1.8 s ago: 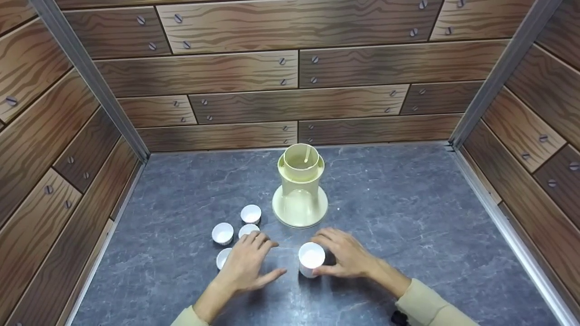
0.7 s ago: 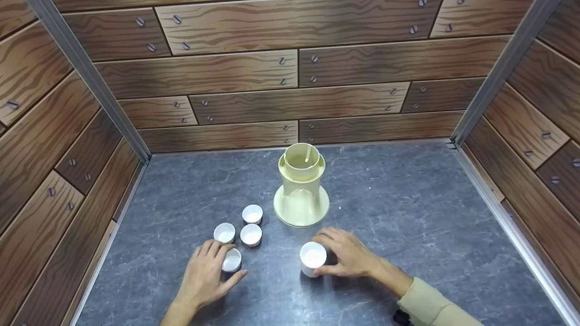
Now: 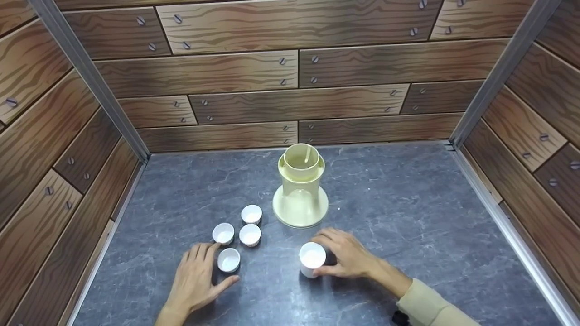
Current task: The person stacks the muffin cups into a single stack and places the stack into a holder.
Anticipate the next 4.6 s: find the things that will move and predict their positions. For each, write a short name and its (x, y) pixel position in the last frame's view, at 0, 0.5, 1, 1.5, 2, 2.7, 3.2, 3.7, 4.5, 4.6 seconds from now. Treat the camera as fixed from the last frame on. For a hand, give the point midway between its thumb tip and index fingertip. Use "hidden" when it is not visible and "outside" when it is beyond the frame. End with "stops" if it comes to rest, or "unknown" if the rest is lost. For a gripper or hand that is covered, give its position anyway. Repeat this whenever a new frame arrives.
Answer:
white paper muffin cup: (228, 261) (228, 261) (228, 261) (228, 261) (230, 260) (233, 262) (245, 262) (260, 258) (276, 254) (277, 253)
left hand: (240, 260) (241, 261) (241, 261) (242, 261) (242, 261) (246, 261) (258, 261) (272, 258) (287, 255) (289, 254)

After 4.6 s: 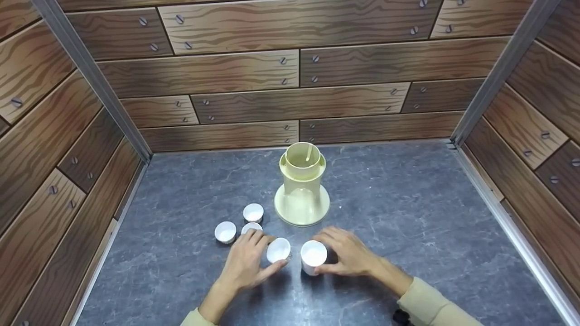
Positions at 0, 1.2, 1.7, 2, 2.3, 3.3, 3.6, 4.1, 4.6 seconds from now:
white paper muffin cup: (279, 251) (302, 246) (307, 250) (310, 250) stops
left hand: (290, 252) (313, 247) (318, 251) stops

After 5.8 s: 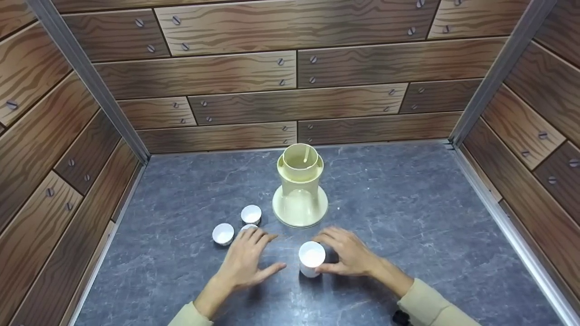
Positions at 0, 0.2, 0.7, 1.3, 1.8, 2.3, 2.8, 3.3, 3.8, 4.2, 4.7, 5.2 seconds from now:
left hand: (291, 250) (284, 248) (273, 245) (261, 237) (259, 236) (260, 237) (261, 237) (262, 237) (263, 238) stops

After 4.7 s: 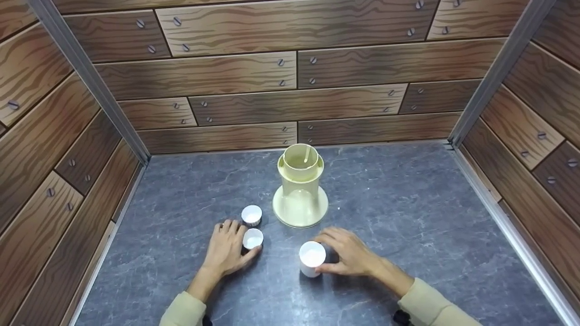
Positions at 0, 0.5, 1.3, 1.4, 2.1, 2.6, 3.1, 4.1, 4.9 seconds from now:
white paper muffin cup: (253, 239) (254, 241) (263, 242) (264, 242) (275, 242) (281, 241) (290, 241) (304, 249) (309, 251)
left hand: (263, 241) (264, 242) (273, 244) (274, 244) (285, 244) (291, 242) (300, 242) (313, 248) (317, 251)

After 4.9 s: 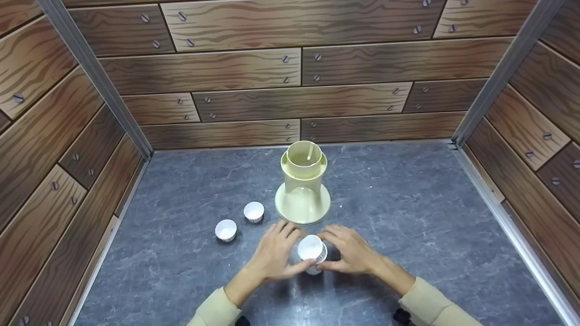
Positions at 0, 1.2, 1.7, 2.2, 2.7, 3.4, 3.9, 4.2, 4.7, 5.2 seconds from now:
left hand: (319, 249) (322, 251) (321, 252) (321, 252) (318, 251) (300, 243) (284, 232) (277, 227) (268, 219) (266, 217)

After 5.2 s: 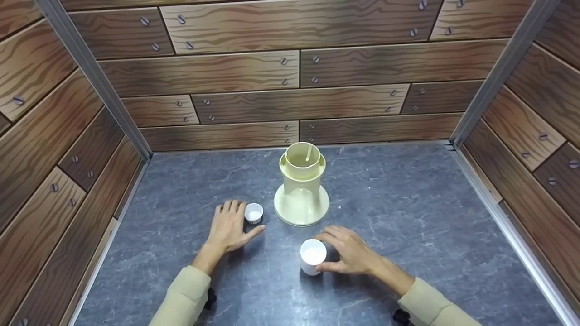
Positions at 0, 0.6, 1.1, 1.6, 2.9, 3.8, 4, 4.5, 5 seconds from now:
white paper muffin cup: (254, 213) (254, 213) (253, 212) (253, 212) (257, 215) (262, 219) (264, 220) (268, 225) (272, 231)
left hand: (265, 218) (263, 215) (264, 216) (263, 216) (266, 218) (271, 223) (273, 224) (277, 229) (280, 233)

